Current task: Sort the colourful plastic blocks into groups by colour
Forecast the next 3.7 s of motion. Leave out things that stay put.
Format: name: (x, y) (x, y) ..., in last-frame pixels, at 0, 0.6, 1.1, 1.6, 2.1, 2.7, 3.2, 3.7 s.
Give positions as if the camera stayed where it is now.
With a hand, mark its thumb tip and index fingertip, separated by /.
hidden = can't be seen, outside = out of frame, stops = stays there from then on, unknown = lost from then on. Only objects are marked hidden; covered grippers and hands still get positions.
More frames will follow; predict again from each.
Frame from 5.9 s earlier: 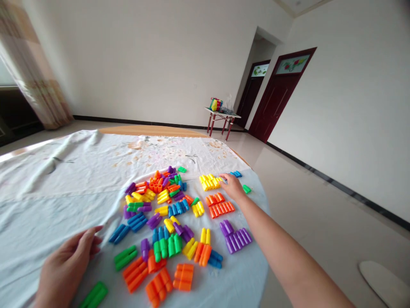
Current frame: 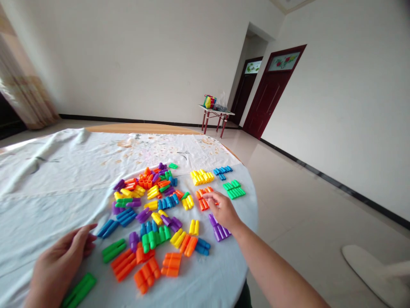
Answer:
green three-peg block: (160, 236) (160, 236) (157, 240) (161, 236) (163, 227) (159, 228) (163, 225) (169, 220)
blue three-peg block: (149, 228) (149, 228) (149, 228) (149, 228) (149, 228) (144, 235) (147, 235) (147, 238)
left hand: (88, 227)/(93, 227) (90, 229)/(95, 227) (90, 230)/(97, 227) (89, 231)/(96, 228) (90, 231)/(97, 228) (143, 240)/(146, 226) (145, 240)/(147, 229) (140, 238)/(142, 228)
right hand: (209, 199)/(202, 197) (172, 227)/(169, 220) (155, 257)/(147, 239) (164, 244)/(156, 235) (170, 228)/(165, 222) (166, 226)/(163, 221) (170, 221)/(166, 219) (173, 221)/(170, 217)

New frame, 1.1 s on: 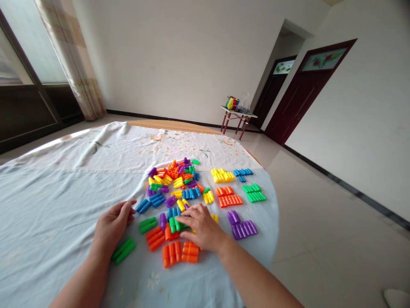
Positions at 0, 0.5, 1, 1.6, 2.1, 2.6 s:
green three-peg block: (181, 223) (184, 221) (188, 213) (185, 213) (189, 211) (194, 208)
left hand: (133, 203)/(136, 202) (132, 203)/(135, 203) (133, 204)/(136, 203) (172, 220)/(173, 209) (173, 220)/(174, 212) (169, 217)/(170, 210)
right hand: (180, 237)/(175, 220) (187, 228)/(181, 219) (194, 215)/(190, 209) (192, 212)/(188, 207) (195, 208)/(191, 207) (198, 210)/(194, 205)

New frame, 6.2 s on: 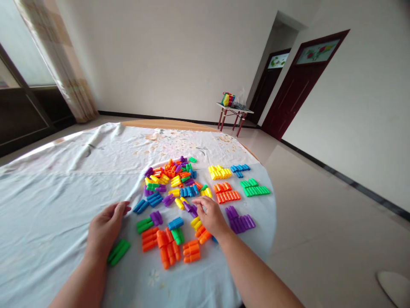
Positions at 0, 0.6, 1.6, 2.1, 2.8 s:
blue three-peg block: (176, 223) (187, 207) (195, 201) (192, 201) (195, 198)
bunch of mixed-colour blocks: (172, 173) (172, 173) (172, 173) (173, 174) (166, 210)
left hand: (126, 204)/(128, 203) (127, 204)/(129, 204) (146, 178)/(146, 177) (189, 164)/(187, 157) (185, 202)/(188, 194)

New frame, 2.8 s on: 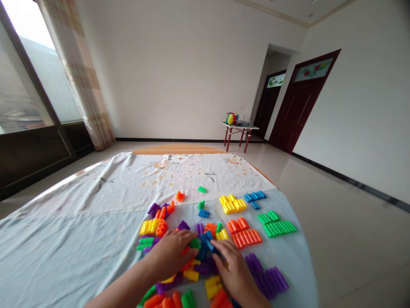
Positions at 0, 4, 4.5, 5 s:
blue three-peg block: (209, 243) (260, 201) stops
right hand: (217, 256)/(210, 242) (267, 202)/(265, 202) (270, 196)/(265, 194) (205, 196)/(203, 192)

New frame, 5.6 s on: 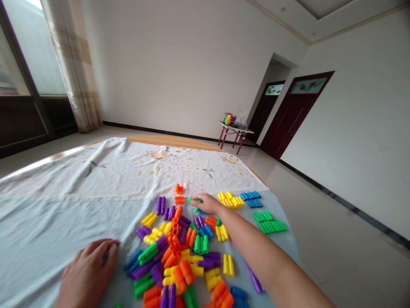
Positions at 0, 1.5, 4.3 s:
green two-peg block: (202, 245) (202, 245) (219, 241)
left hand: (116, 245)/(119, 245) (116, 243)/(118, 242) (123, 255)/(126, 251)
right hand: (190, 203)/(190, 202) (209, 209)/(206, 205) (220, 249)/(209, 231)

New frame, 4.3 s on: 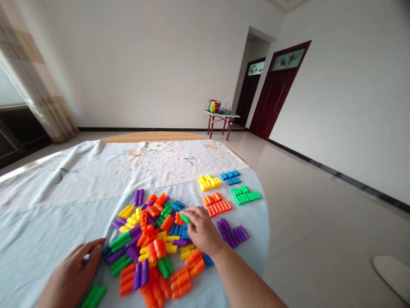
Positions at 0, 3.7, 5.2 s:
green two-peg block: (186, 218) (249, 189) (249, 189)
right hand: (191, 225)/(178, 212) (196, 208)/(188, 206) (148, 269)/(140, 248)

